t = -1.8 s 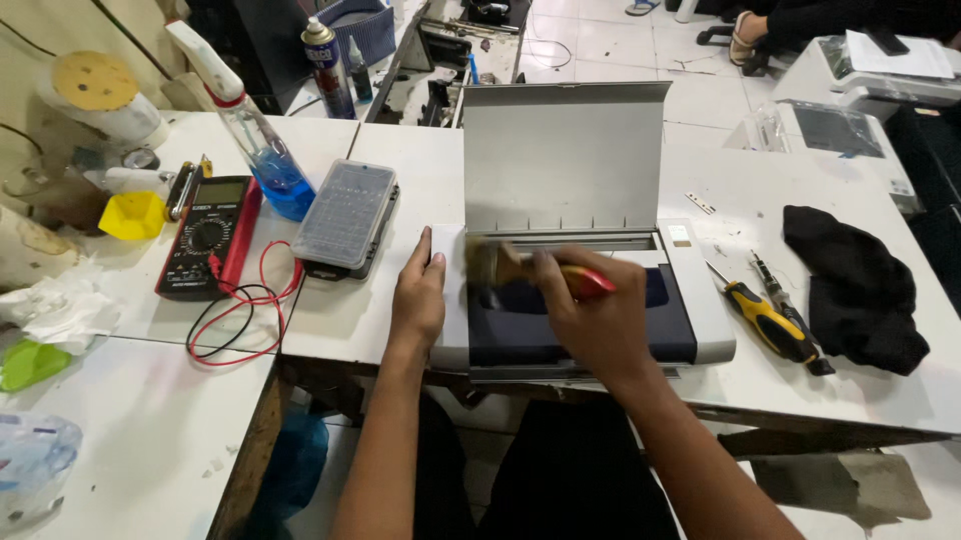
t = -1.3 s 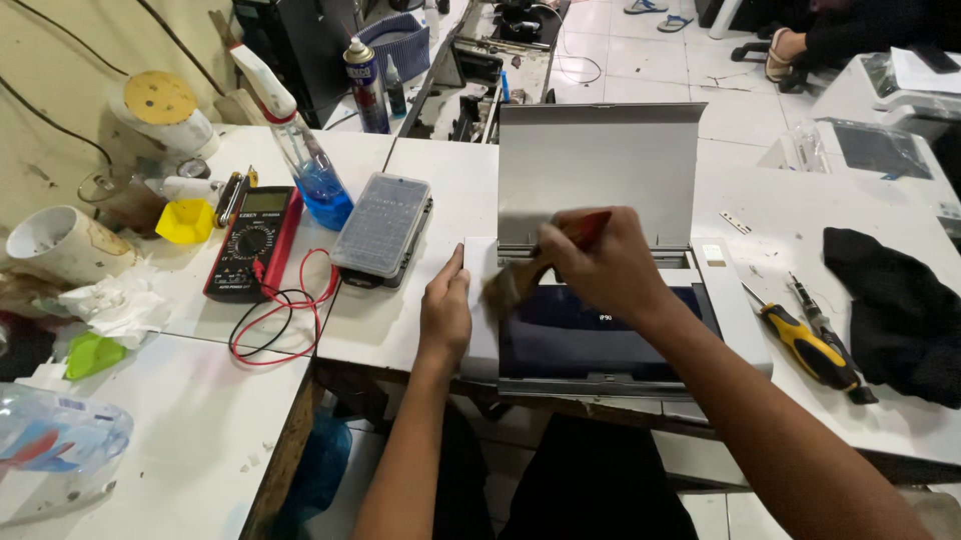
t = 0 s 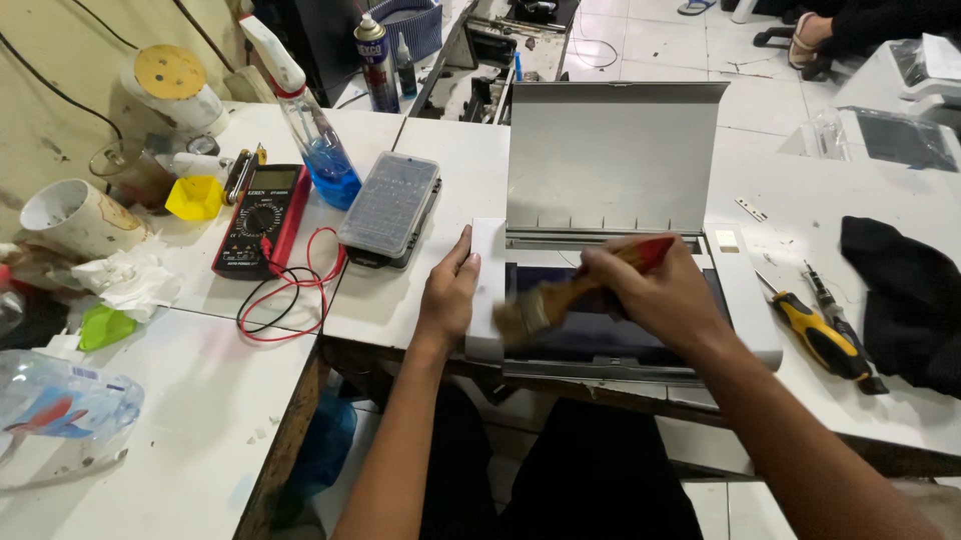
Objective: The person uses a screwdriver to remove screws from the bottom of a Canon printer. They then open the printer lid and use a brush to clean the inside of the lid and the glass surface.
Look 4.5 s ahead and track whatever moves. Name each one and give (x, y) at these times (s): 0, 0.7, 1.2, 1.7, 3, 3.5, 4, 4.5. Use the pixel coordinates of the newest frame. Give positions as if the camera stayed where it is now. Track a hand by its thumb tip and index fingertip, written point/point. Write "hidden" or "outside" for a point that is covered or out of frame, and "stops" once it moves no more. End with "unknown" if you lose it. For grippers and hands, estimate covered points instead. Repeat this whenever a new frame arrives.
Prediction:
wooden paintbrush with red-tipped handle: (578, 288) (580, 278) (578, 279) (573, 277) (590, 233) (705, 263) (679, 350) (588, 338)
left hand: (472, 257)/(467, 228) (494, 221)/(499, 207) (493, 225)/(498, 215) (491, 224)/(500, 216) (475, 225)/(491, 209) stops
right hand: (594, 242)/(592, 273) (592, 256)/(591, 269) (589, 246)/(590, 274) (588, 245)/(587, 272) (595, 219)/(597, 244) (704, 256)/(698, 282) (706, 333)/(698, 350) (613, 314)/(605, 317)

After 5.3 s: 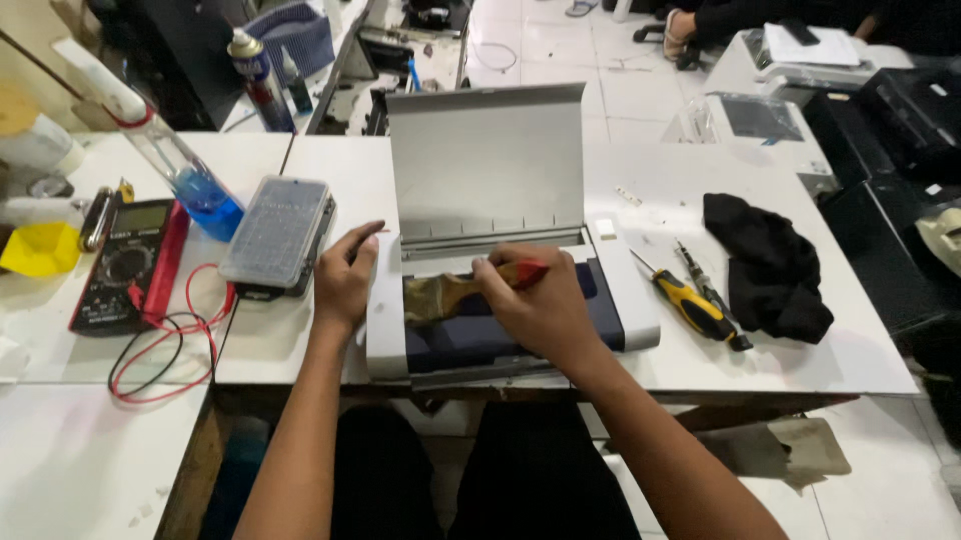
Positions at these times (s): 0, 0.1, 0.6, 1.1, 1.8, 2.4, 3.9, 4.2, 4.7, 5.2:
wooden paintbrush with red-tipped handle: (473, 287) (525, 284) (452, 295) (592, 272) (501, 305) (482, 297) (648, 302) (687, 294) (686, 252) (641, 232)
right hand: (485, 269)/(493, 293) (542, 263)/(546, 287) (460, 281)/(466, 298) (585, 267)/(581, 282) (517, 295)/(513, 310) (495, 289)/(493, 300) (658, 272)/(666, 298) (672, 258)/(676, 286) (684, 241)/(687, 264) (635, 220)/(637, 239)

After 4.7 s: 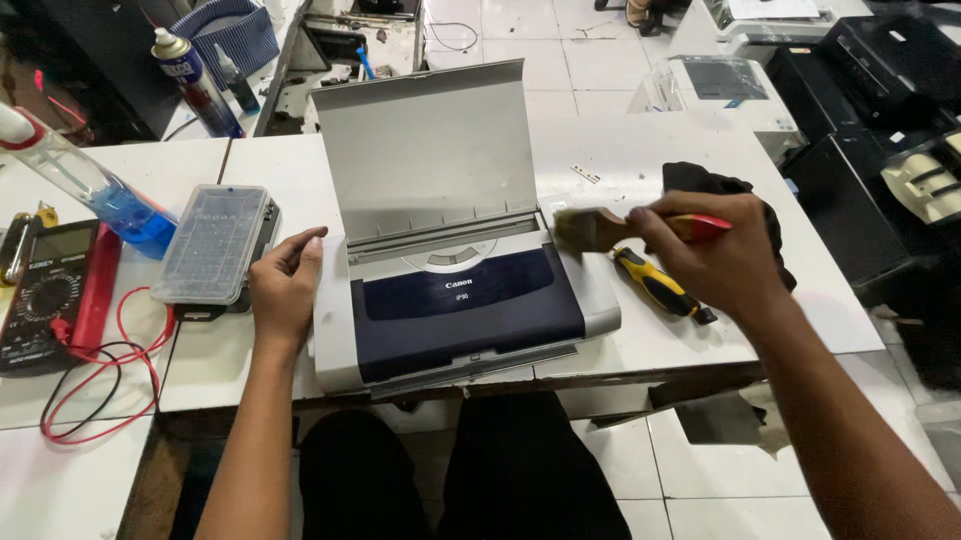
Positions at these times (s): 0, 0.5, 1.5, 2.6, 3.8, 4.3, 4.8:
wooden paintbrush with red-tipped handle: (638, 228) (590, 210) (611, 199) (639, 134) (592, 159) (572, 161) (432, 246)
left hand: (315, 242)/(326, 230) (315, 241)/(325, 228) (315, 243)/(326, 230) (314, 244)/(325, 232) (341, 209)/(354, 229) (338, 212)/(349, 221) (338, 215)/(349, 220)
right hand: (635, 217)/(640, 240) (583, 198)/(587, 218) (596, 201)/(600, 216) (618, 137)/(623, 142) (572, 156)/(568, 163) (546, 166)/(536, 165) (433, 249)/(430, 245)

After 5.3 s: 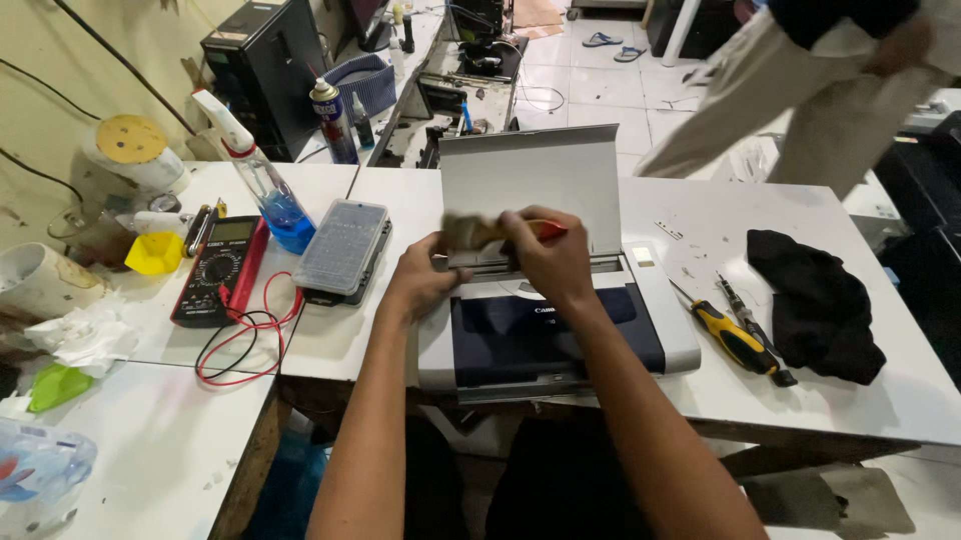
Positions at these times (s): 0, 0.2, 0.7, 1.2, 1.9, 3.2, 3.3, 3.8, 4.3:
wooden paintbrush with red-tipped handle: (503, 231) (502, 227) (601, 252) (629, 245) (608, 236) (509, 353) (498, 309) (504, 323) (510, 314)
left hand: (477, 277)/(466, 244) (478, 276)/(466, 244) (471, 274)/(463, 245) (456, 246)/(456, 246) (453, 249)/(451, 250) (461, 245)/(459, 244) stops
right hand: (507, 214)/(502, 224) (512, 204)/(505, 214) (606, 233)/(600, 245) (622, 204)/(636, 242) (589, 230)/(606, 241) (489, 340)/(493, 348) (477, 327)/(484, 326) (488, 306)/(484, 319) (489, 292)/(502, 316)

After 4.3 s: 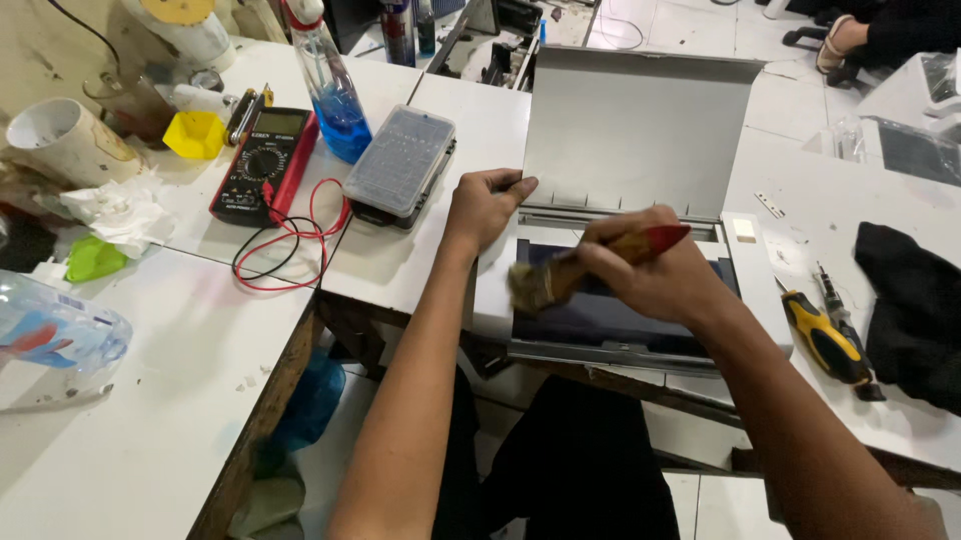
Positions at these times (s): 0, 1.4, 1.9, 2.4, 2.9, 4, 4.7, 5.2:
wooden paintbrush with red-tipped handle: (593, 264) (560, 249) (700, 321) (836, 247) (826, 247) (753, 217) (755, 212) (765, 233)
left hand: (533, 177)/(528, 177) (535, 180)/(523, 182) (535, 186)/(523, 185) (525, 183)/(514, 183) (518, 184)/(509, 185) (530, 190)/(524, 192) stops
right hand: (575, 235)/(582, 264) (551, 240)/(555, 261) (693, 308)/(676, 299) (820, 238)/(816, 260) (810, 245)/(806, 267) (744, 193)/(793, 220) (742, 192)/(768, 224) (736, 206)/(769, 238)

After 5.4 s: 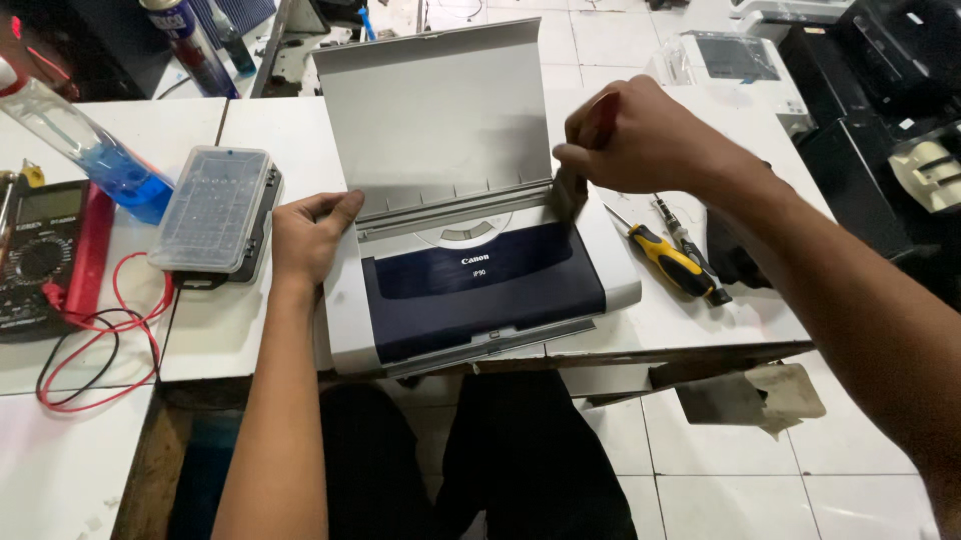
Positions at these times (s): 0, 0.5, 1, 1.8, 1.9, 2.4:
wooden paintbrush with red-tipped handle: (581, 156) (569, 150) (576, 152) (531, 165) (557, 159) (650, 116)
right hand: (559, 154)/(584, 183) (551, 139)/(584, 169) (549, 148)/(585, 172) (505, 154)/(513, 171) (529, 153)/(537, 176) (635, 132)/(646, 107)

